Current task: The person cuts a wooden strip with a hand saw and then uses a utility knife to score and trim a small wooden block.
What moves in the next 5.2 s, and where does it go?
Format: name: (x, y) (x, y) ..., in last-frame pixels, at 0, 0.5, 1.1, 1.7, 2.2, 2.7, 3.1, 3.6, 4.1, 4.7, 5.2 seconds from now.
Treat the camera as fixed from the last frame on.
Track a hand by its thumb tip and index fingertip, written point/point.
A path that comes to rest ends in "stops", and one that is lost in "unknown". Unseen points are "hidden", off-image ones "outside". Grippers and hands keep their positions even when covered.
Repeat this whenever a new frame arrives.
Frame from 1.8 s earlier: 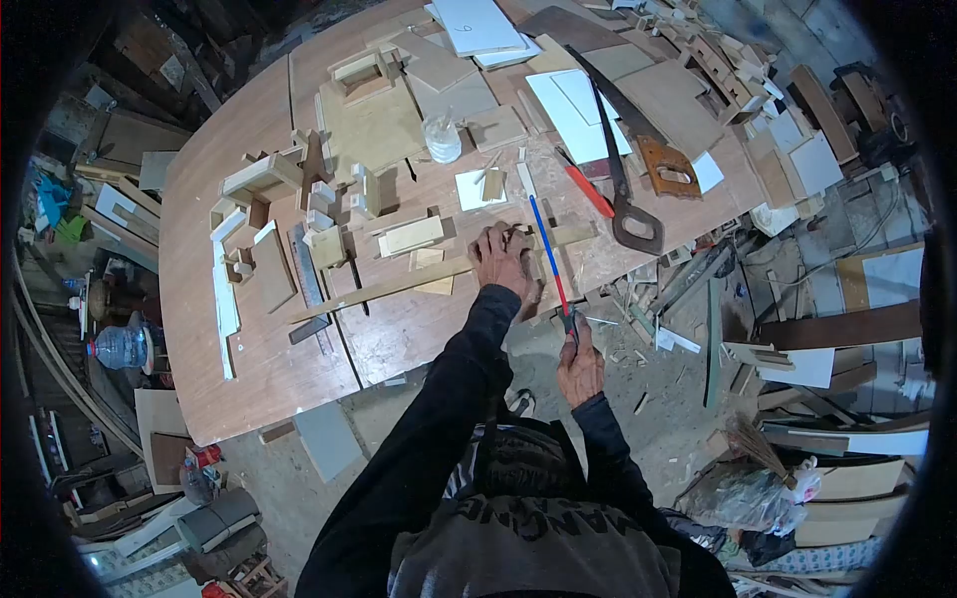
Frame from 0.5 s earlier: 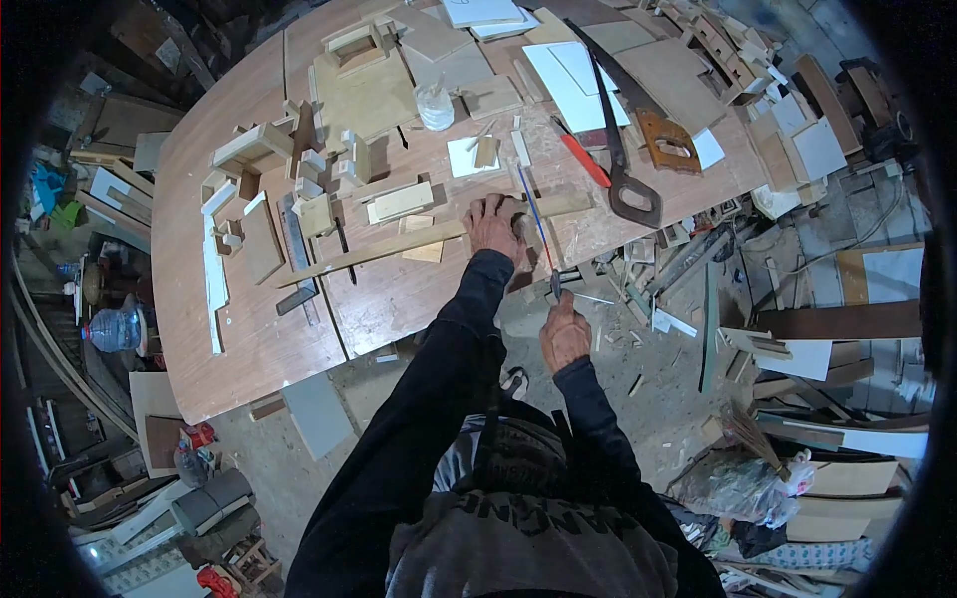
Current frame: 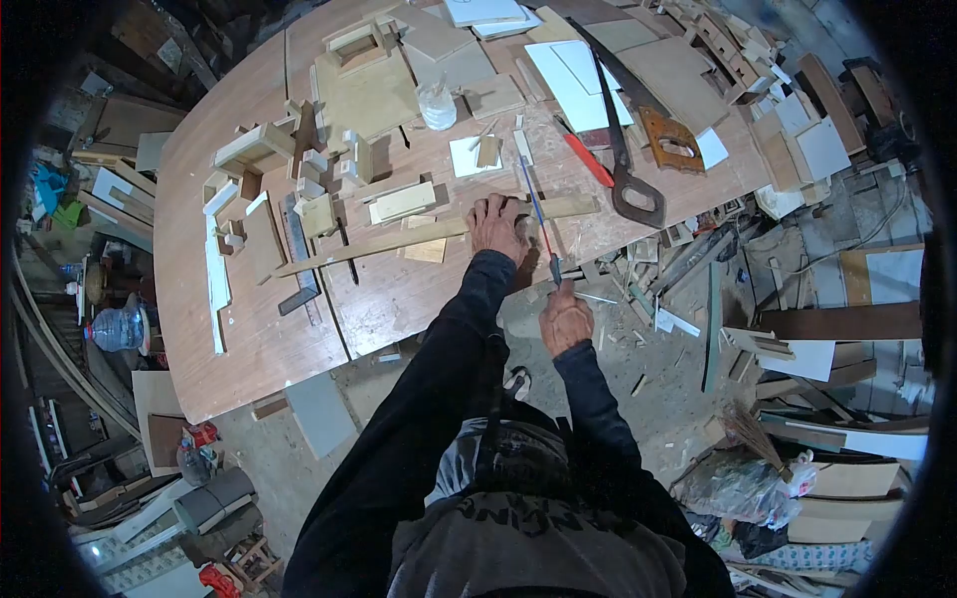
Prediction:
small hand saw with blue blade and red-black handle: (543, 230) (546, 239) (548, 246) (551, 253) (546, 230) (549, 243) (542, 217) (546, 231) (551, 248) stops
right hand: (542, 301)/(552, 289) (548, 308)/(560, 292) (550, 311)/(559, 301) (564, 313)/(575, 287) (566, 280)/(565, 286) (566, 287)/(565, 292) (564, 272)/(565, 277) (565, 274)/(567, 280) (567, 296)/(567, 298) (565, 286)/(563, 284) (569, 295)/(566, 287)

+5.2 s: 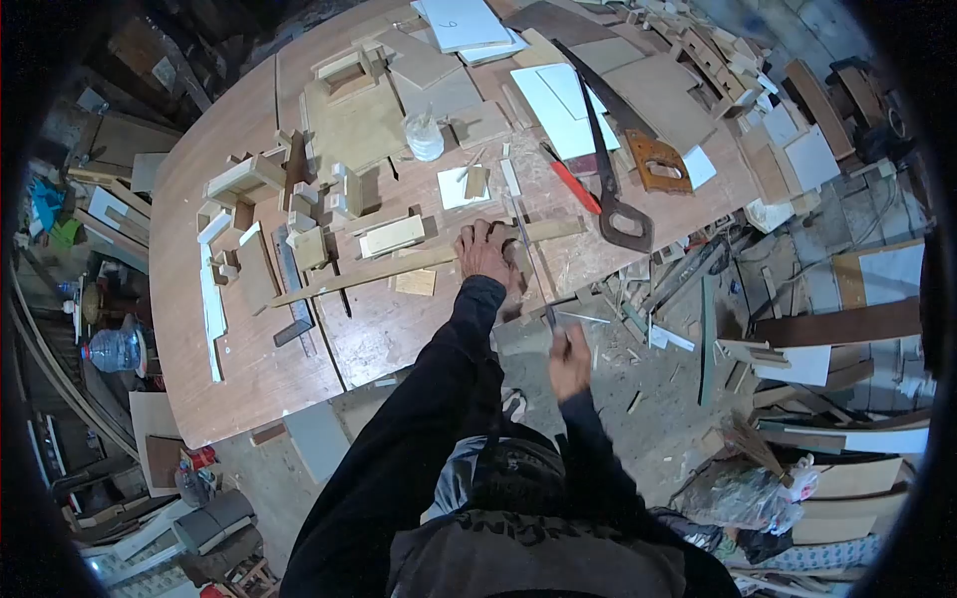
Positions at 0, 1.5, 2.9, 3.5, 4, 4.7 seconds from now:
small hand saw with blue blade and red-black handle: (540, 278) (539, 267) (539, 259) (545, 290) (535, 249) (541, 268)

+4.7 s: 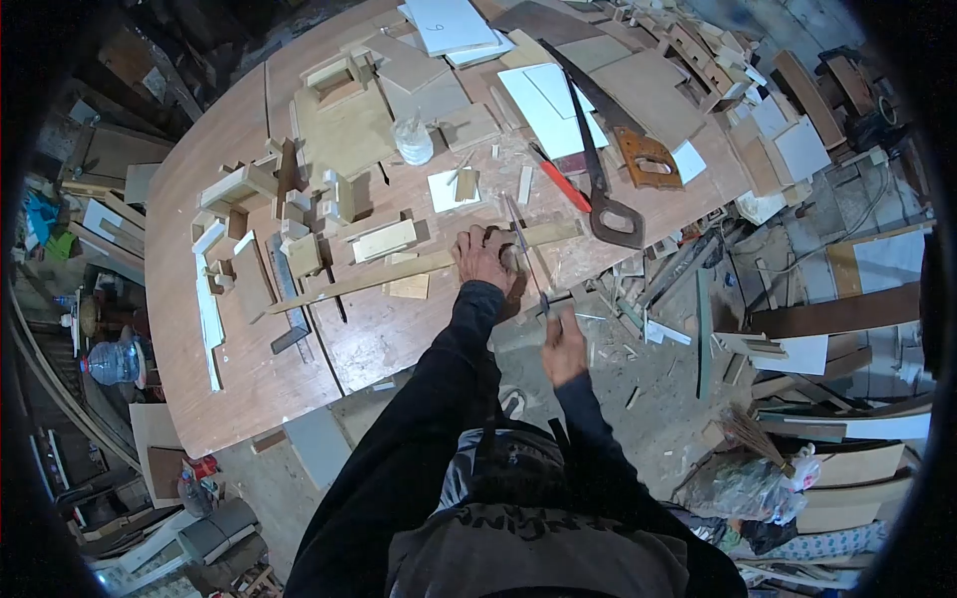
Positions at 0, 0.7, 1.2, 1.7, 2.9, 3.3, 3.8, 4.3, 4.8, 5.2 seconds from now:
small hand saw with blue blade and red-black handle: (532, 268) (539, 285) (525, 251) (538, 294) (533, 275) (533, 275) (526, 256) (536, 287) (529, 268) (533, 283)
right hand: (555, 320)/(555, 316) (560, 331)/(559, 326) (547, 311)/(547, 303) (553, 340)/(553, 339) (552, 319)/(554, 318) (557, 324)/(559, 319) (549, 315)/(552, 314) (555, 330)/(558, 325) (550, 322)/(553, 313) (549, 334)/(552, 334)

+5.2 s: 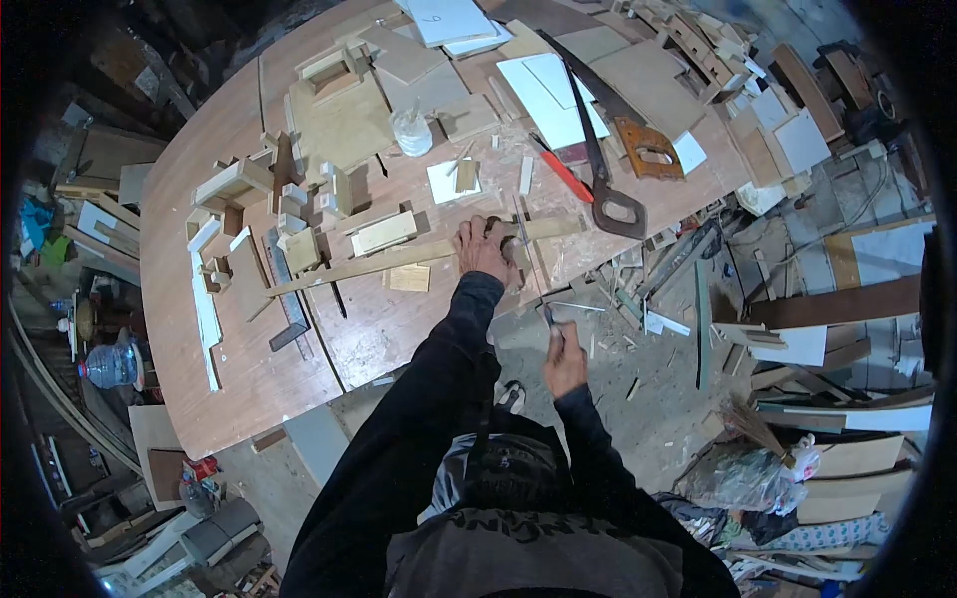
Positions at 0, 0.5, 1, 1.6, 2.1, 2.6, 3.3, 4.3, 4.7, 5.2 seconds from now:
small hand saw with blue blade and red-black handle: (537, 274) (527, 246) (541, 287) (535, 275) (569, 299) (562, 298) (549, 298) (538, 269) (539, 275) (532, 256)
long wooden strip: (423, 253) (424, 252) (423, 250) (424, 250) (424, 250) (432, 270) (430, 268) stops
right hand: (554, 326)/(556, 326) (550, 306)/(550, 302) (552, 328)/(555, 325) (553, 330)/(557, 327) (583, 365)/(583, 368) (580, 362)/(578, 363) (572, 353)/(575, 352) (554, 318)/(557, 310) (557, 326)/(558, 313) (548, 313)/(553, 299)

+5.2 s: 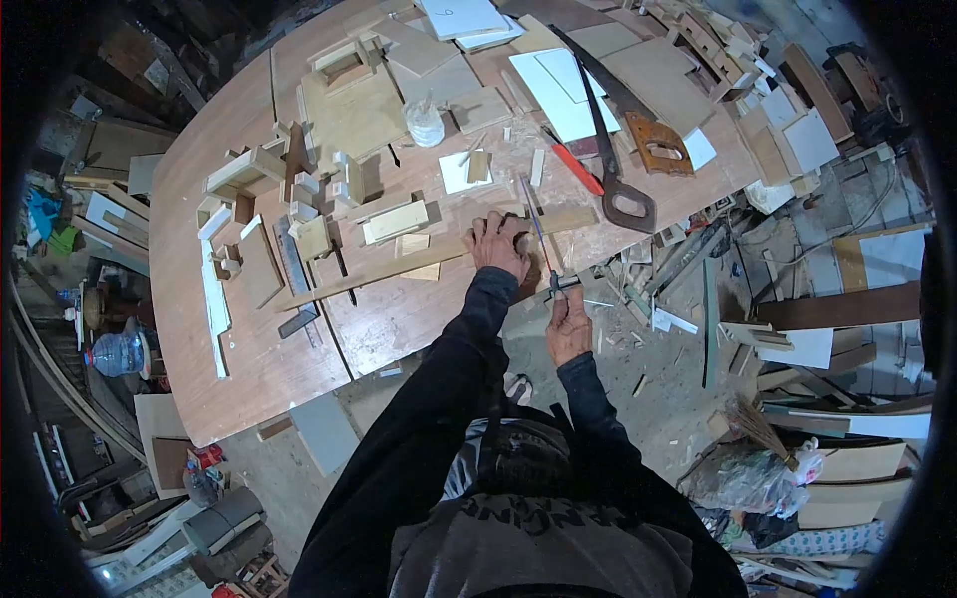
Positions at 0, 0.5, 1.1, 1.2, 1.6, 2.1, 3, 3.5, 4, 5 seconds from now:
small hand saw with blue blade and red-black handle: (543, 247) (552, 273) (551, 266) (544, 248) (544, 247) (536, 228) (537, 238) (540, 248) (549, 274) (539, 239)
right hand: (558, 304)/(563, 289) (573, 328)/(575, 325) (563, 332)/(572, 319) (557, 321)/(562, 310) (550, 303)/(559, 300) (536, 290)/(550, 283) (535, 303)/(546, 297) (544, 316)/(552, 309) (557, 342)/(568, 332) (541, 312)/(551, 302)

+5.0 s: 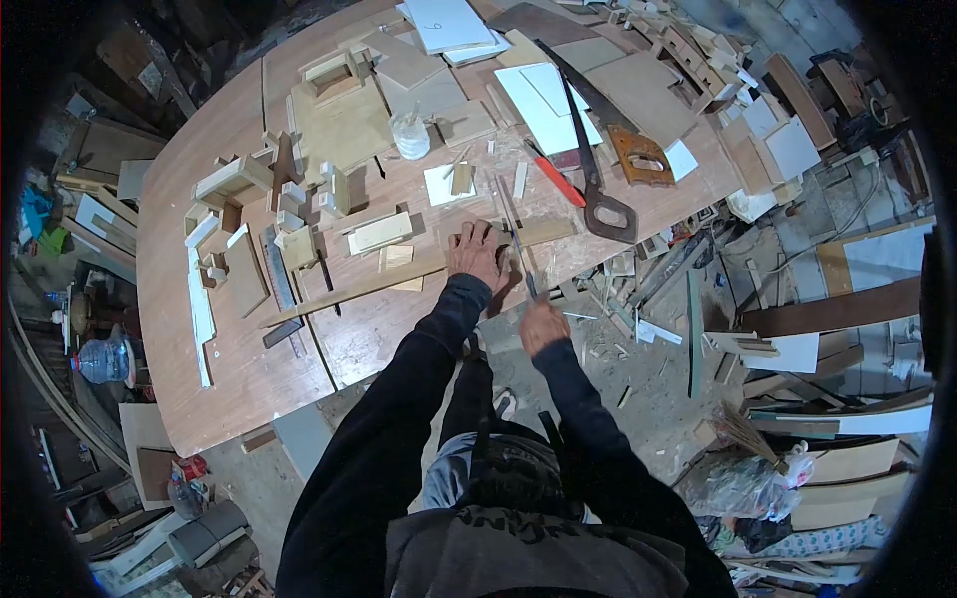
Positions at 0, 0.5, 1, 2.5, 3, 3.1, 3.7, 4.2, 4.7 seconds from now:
small hand saw with blue blade and red-black handle: (522, 251) (524, 264) (531, 281) (535, 175) stops
long wooden strip: (417, 268) (417, 267) (417, 268) (383, 280) (387, 296) (389, 293) (404, 272) (392, 282) (392, 282)
small wooden block offcut: hidden hidden hidden (520, 247) (553, 246) (564, 243) (552, 232) hidden hidden
left hand: (505, 256)/(495, 236) (505, 256)/(498, 237) (505, 254)/(497, 235) (497, 264)/(490, 238) (492, 258)/(491, 234) (494, 253)/(492, 228) (552, 225)/(552, 204) (544, 238)/(541, 224) (576, 216)/(573, 191)
right hand: (524, 322)/(533, 312) (528, 326)/(533, 327) (536, 337)/(545, 330) (526, 243)/(534, 228) (540, 244)/(553, 246) (551, 248)/(561, 243) (547, 242)/(545, 225) (866, 293)/(860, 322) (844, 240)/(853, 263)

